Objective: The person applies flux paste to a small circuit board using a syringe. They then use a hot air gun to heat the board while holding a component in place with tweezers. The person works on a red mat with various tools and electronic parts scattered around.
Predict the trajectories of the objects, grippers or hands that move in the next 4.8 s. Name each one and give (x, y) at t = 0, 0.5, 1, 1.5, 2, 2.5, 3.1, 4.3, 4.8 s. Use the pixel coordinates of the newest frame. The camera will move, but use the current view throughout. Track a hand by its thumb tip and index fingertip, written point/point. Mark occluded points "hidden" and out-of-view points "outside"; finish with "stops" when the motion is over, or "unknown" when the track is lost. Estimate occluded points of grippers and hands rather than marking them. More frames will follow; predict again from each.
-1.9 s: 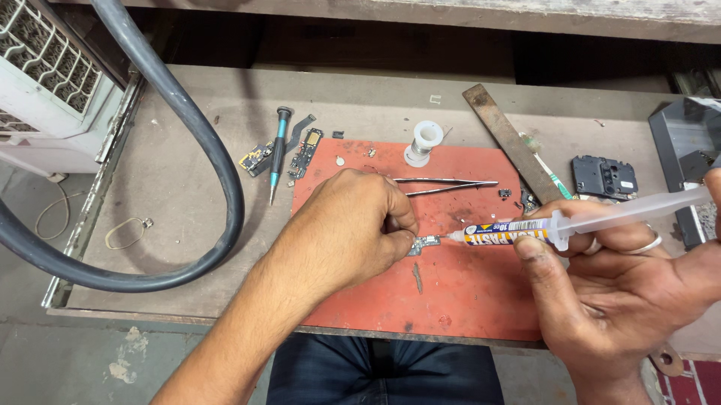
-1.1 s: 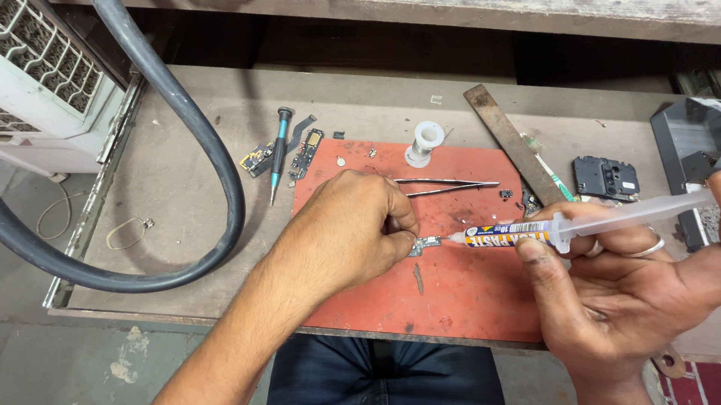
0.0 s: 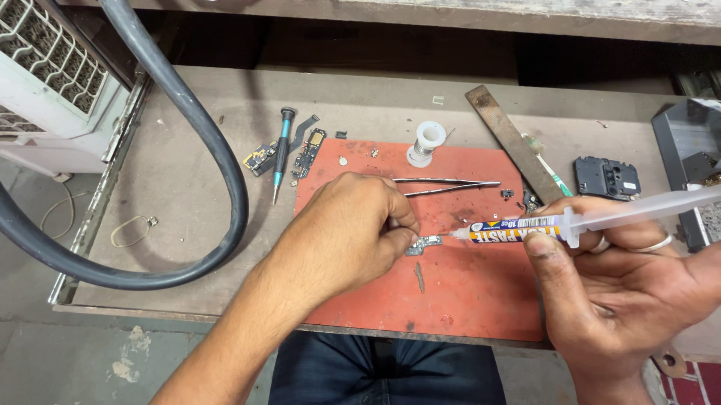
flux paste syringe: (563, 226) (573, 218) (552, 179) (475, 159) (459, 158) (451, 140) stops
left hand: (400, 236)/(404, 237) (392, 220)/(402, 211) (476, 201)/(495, 150) (425, 162)/(428, 162) (408, 168)/(417, 168) (278, 7)/outside outside outside outside
right hand: (545, 240)/(609, 208) (549, 222)/(594, 219) (541, 191)/(688, 144) (549, 180)/(637, 127) (508, 179)/(512, 165) (358, 39)/(355, 12) outside outside outside

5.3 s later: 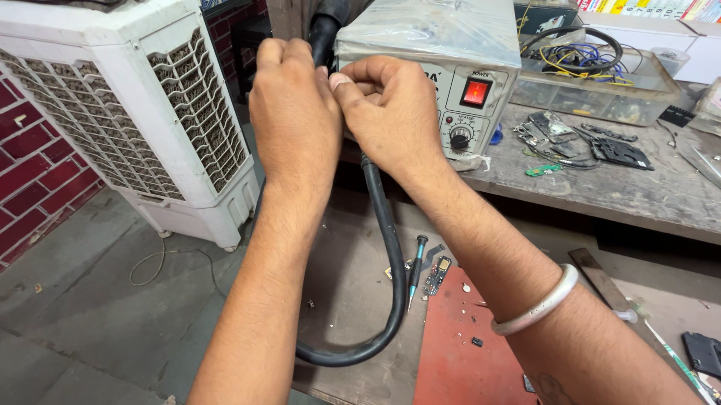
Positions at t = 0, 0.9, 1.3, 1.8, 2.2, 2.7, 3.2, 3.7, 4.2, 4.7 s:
black hot air gun with hose: (322, 45) (606, 194) (654, 233) outside (629, 248) (568, 290) (569, 293) (560, 293) (561, 302) (548, 310)
metal tweezers: (598, 366) (598, 366) (598, 366) (598, 366) (598, 366) (592, 348) (709, 374) (693, 371) outside outside
left hand: (322, 71)/(307, 64) (486, 261)/(529, 207) (555, 316)/(544, 297) (690, 248)/(662, 180) (605, 260)/(587, 219) (569, 305)/(563, 279) (571, 308)/(566, 281) (564, 308)/(560, 281) (570, 325)/(563, 285) (565, 342)/(551, 297)
right hand: (341, 82)/(341, 81) (571, 193)/(504, 211) (651, 232)/(574, 243) (668, 263)/(580, 263) (609, 343)/(610, 336) (610, 354)/(616, 353) (720, 367)/outside (661, 385)/(662, 367) outside/(615, 397) outside

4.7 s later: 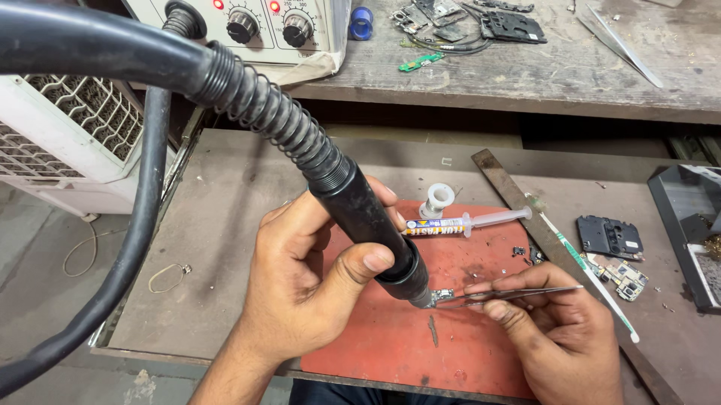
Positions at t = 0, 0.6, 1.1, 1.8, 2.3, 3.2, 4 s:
black hot air gun with hose: (366, 220) (364, 224) (324, 234) (312, 245) (311, 248) (316, 245) (328, 242)
left hand: (395, 252)/(386, 204) (392, 253)/(384, 207) (336, 254)/(331, 207) (320, 262)/(315, 217) (318, 263)/(313, 221) (328, 266)/(323, 218) (347, 268)/(340, 221)
right hand: (496, 306)/(500, 292) (494, 308)/(494, 294) (495, 309)/(497, 295) (491, 316)/(493, 306) (494, 311)/(497, 300) (495, 308)/(497, 291) (495, 313)/(499, 297)

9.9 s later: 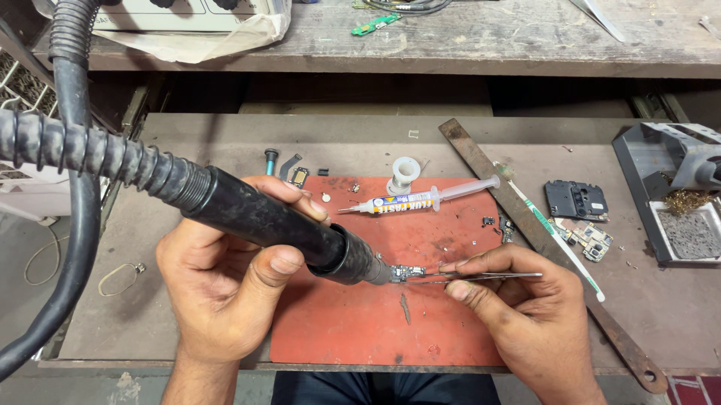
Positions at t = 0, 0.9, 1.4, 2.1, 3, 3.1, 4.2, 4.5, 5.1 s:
metal tweezers: (473, 277) (472, 278) (472, 278) (474, 276) (491, 261) (491, 255) (466, 276) (466, 277) (472, 275)
right hand: (458, 287)/(459, 272) (457, 288)/(458, 275) (458, 288)/(458, 274) (459, 284)/(461, 273) (470, 266)/(477, 254) (473, 260)/(477, 248) (452, 287)/(452, 269) (451, 287)/(452, 271) (457, 284)/(457, 268)

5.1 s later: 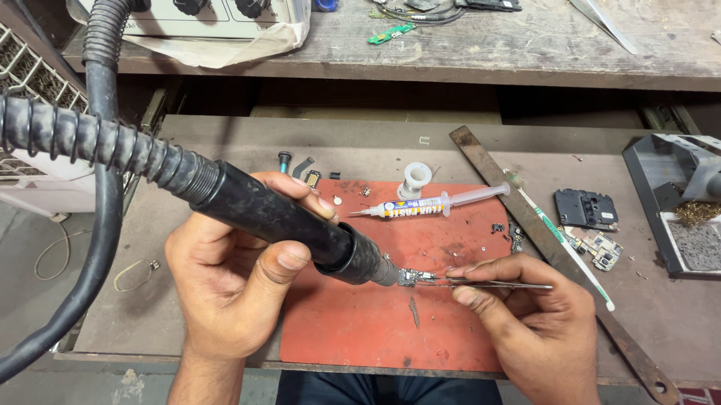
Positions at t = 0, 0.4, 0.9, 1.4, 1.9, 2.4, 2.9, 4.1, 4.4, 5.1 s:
black hot air gun with hose: (287, 220) (288, 221) (287, 220) (288, 217) (295, 215) (295, 214) (308, 212) (321, 214) stops
metal tweezers: (482, 283) (476, 285) (476, 286) (501, 275) (491, 251) (523, 256) (499, 275) (491, 279) stops
left hand: (307, 244)/(295, 198) (307, 244)/(296, 199) (306, 244)/(296, 197) (307, 242)/(295, 193) (314, 238)/(299, 190) (314, 239)/(303, 191) (329, 235)/(319, 187) (340, 236)/(328, 186) stops
right hand: (466, 292)/(467, 276) (463, 295)/(462, 278) (462, 295)/(464, 281) (476, 279)/(480, 267) (476, 258)/(481, 245) (499, 262)/(509, 245) (480, 281)/(481, 265) (473, 285)/(474, 272) stops

